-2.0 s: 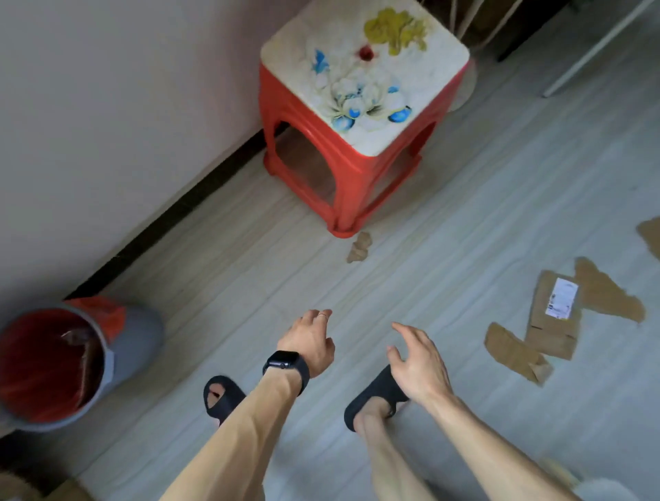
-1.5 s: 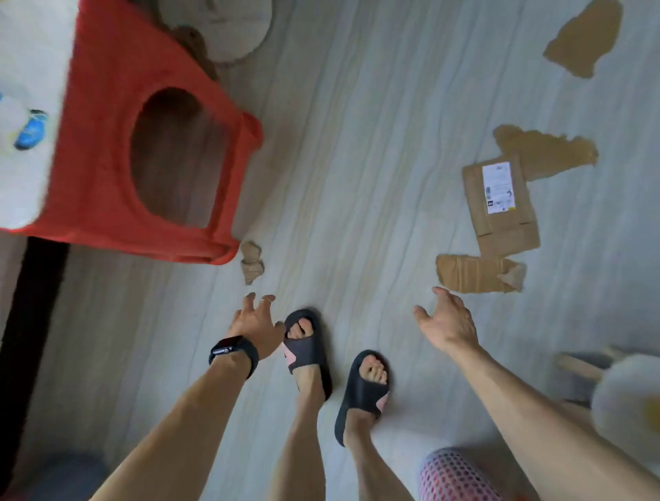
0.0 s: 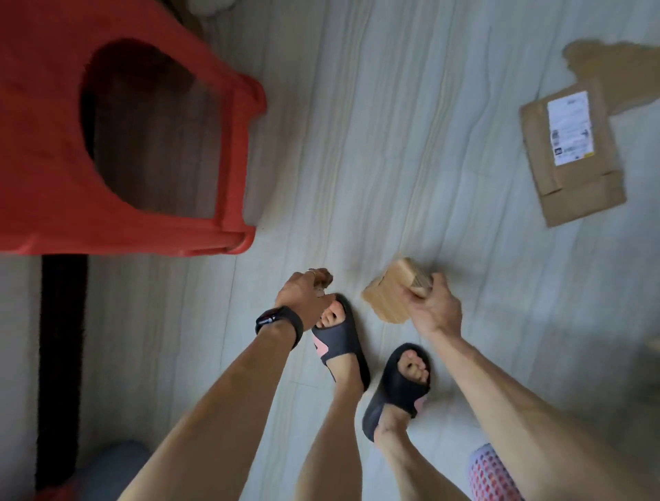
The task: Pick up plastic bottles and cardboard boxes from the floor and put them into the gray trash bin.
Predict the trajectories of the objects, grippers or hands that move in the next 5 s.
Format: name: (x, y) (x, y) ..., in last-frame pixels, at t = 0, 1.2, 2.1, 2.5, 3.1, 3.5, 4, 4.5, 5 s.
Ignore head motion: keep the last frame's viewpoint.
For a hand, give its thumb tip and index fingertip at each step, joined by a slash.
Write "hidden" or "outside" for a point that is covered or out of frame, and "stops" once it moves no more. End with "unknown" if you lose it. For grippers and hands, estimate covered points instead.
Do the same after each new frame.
small crumpled cardboard scrap: (322, 278) outside outside outside outside outside hidden hidden hidden
corrugated cardboard strip with folded end: (395, 290) outside outside outside outside outside outside stops
left hand: (331, 297)/(330, 279) outside outside outside outside outside outside outside outside
right hand: (401, 285)/(421, 287) outside outside outside outside outside outside outside unknown

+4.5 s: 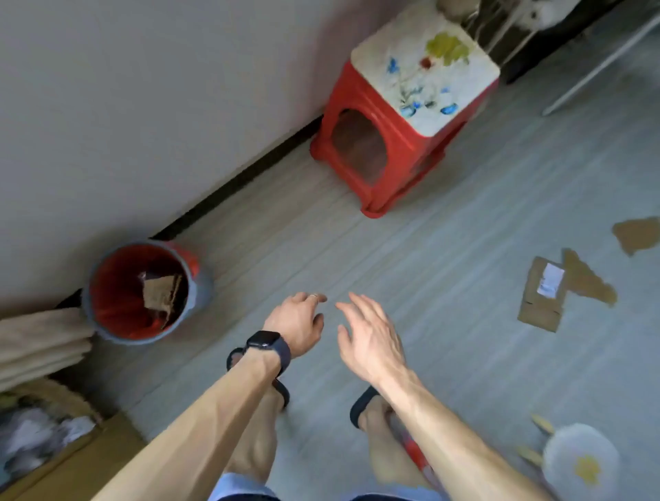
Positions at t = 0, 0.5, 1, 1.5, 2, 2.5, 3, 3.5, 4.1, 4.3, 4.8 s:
flattened cardboard box with white label: (543, 293) (543, 293) (543, 293) (543, 293) (543, 293) (549, 303) (603, 329) outside (514, 436) (429, 446) (111, 440)
jagged triangular cardboard piece: (587, 279) (587, 279) (587, 279) (587, 279) (587, 279) (584, 285) outside outside (591, 255) (499, 240) (236, 299)
left hand: (320, 314)/(322, 297) (560, 338)/(558, 323) outside/(649, 302) outside (597, 309)/(564, 293) (555, 314)/(534, 315) (618, 340)/(613, 351) outside outside/(550, 498) outside (62, 485)/(85, 459)
right hand: (342, 330)/(341, 309) (621, 400)/(624, 381) outside outside (644, 298)/(646, 290) (603, 311)/(614, 301) outside outside outside (611, 248)/(617, 253) (249, 288)/(253, 294)

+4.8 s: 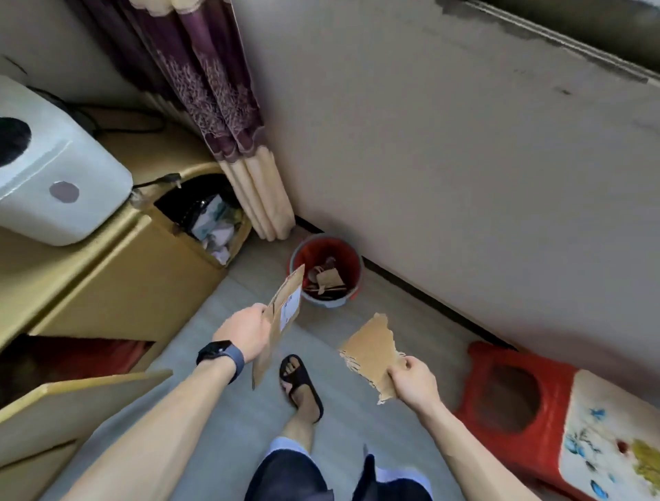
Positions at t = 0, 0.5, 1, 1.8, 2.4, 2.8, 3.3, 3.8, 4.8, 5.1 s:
flattened cardboard box with white label: (280, 320) (306, 265) (314, 257) (319, 257) (325, 263) (322, 257) (329, 272) (326, 277) (327, 285) (327, 287)
jagged triangular cardboard piece: (371, 353) (334, 287) (331, 279) (327, 271) (333, 275) (331, 272) hidden hidden hidden (337, 269)
left hand: (270, 315)/(273, 314) (294, 255)/(297, 256) (301, 271)/(304, 262) (302, 264)/(304, 259) (315, 262)/(316, 258) (317, 258)/(318, 253) (335, 268)/(337, 267) (326, 286)/(332, 279) (292, 296)/(297, 285) (309, 281)/(314, 274)
right hand: (394, 368)/(390, 371) (346, 298)/(343, 305) (338, 289)/(338, 299) (341, 278)/(341, 288) (338, 289)/(339, 292) (327, 284)/(336, 283) (352, 293)/(348, 296) (340, 285)/(345, 288) (336, 300)/(335, 288) (351, 296)/(351, 291)

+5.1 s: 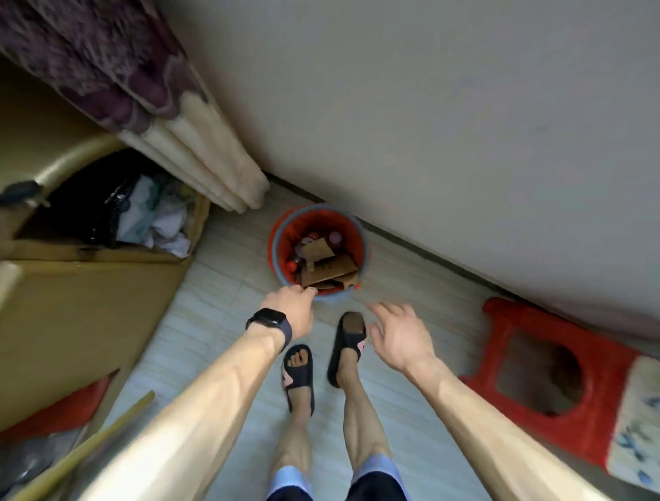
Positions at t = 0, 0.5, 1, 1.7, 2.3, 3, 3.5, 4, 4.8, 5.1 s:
left hand: (308, 307)/(313, 288) outside outside outside outside outside outside outside outside outside
right hand: (374, 324)/(370, 309) outside outside outside outside outside outside outside outside outside

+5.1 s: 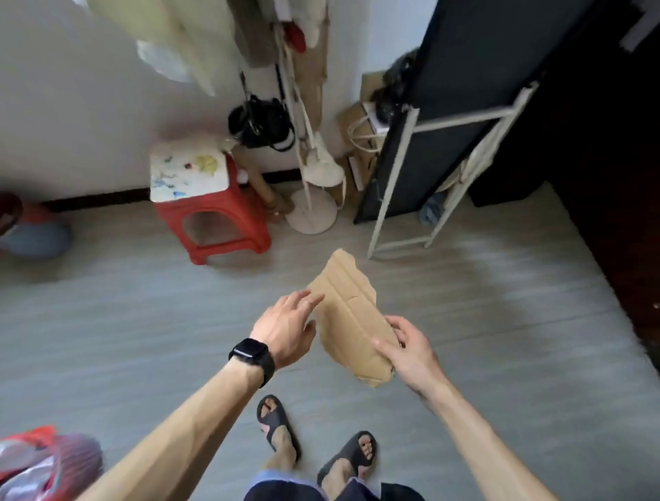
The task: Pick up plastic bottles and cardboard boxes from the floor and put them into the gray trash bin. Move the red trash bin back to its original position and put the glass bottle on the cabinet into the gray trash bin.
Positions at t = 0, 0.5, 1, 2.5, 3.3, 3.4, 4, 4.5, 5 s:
torn oblong cardboard piece: (352, 318) (13, 305) outside outside outside outside outside outside hidden
left hand: (312, 321)/(320, 292) outside outside outside outside outside outside outside outside
right hand: (374, 344)/(376, 327) (16, 303)/(15, 287) outside outside outside outside outside outside outside

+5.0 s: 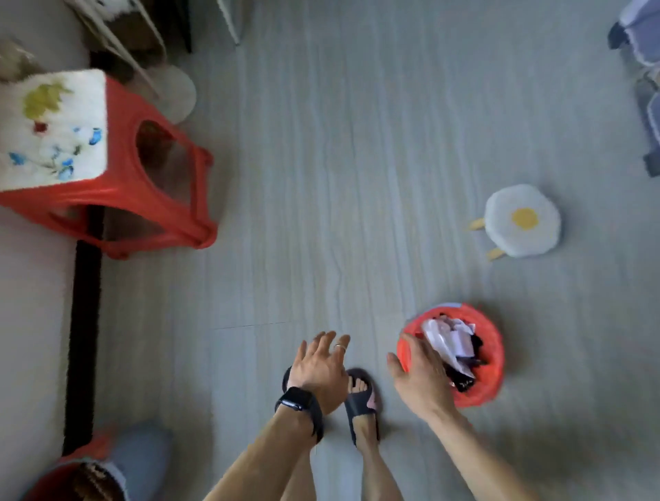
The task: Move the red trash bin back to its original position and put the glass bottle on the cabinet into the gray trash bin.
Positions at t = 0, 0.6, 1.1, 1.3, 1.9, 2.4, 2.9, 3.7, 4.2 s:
mesh trash bin with red liner: (452, 354) (452, 354) (442, 345) (439, 321) (380, 92) outside outside outside outside
left hand: (340, 362)/(346, 330) (414, 372)/(434, 352) (430, 365)/(433, 337) (425, 323)/(426, 311) outside outside outside outside outside
right hand: (391, 359)/(401, 342) (480, 401)/(481, 412) (468, 382)/(468, 382) (475, 356)/(474, 361) (477, 96)/(500, 85) outside outside outside outside

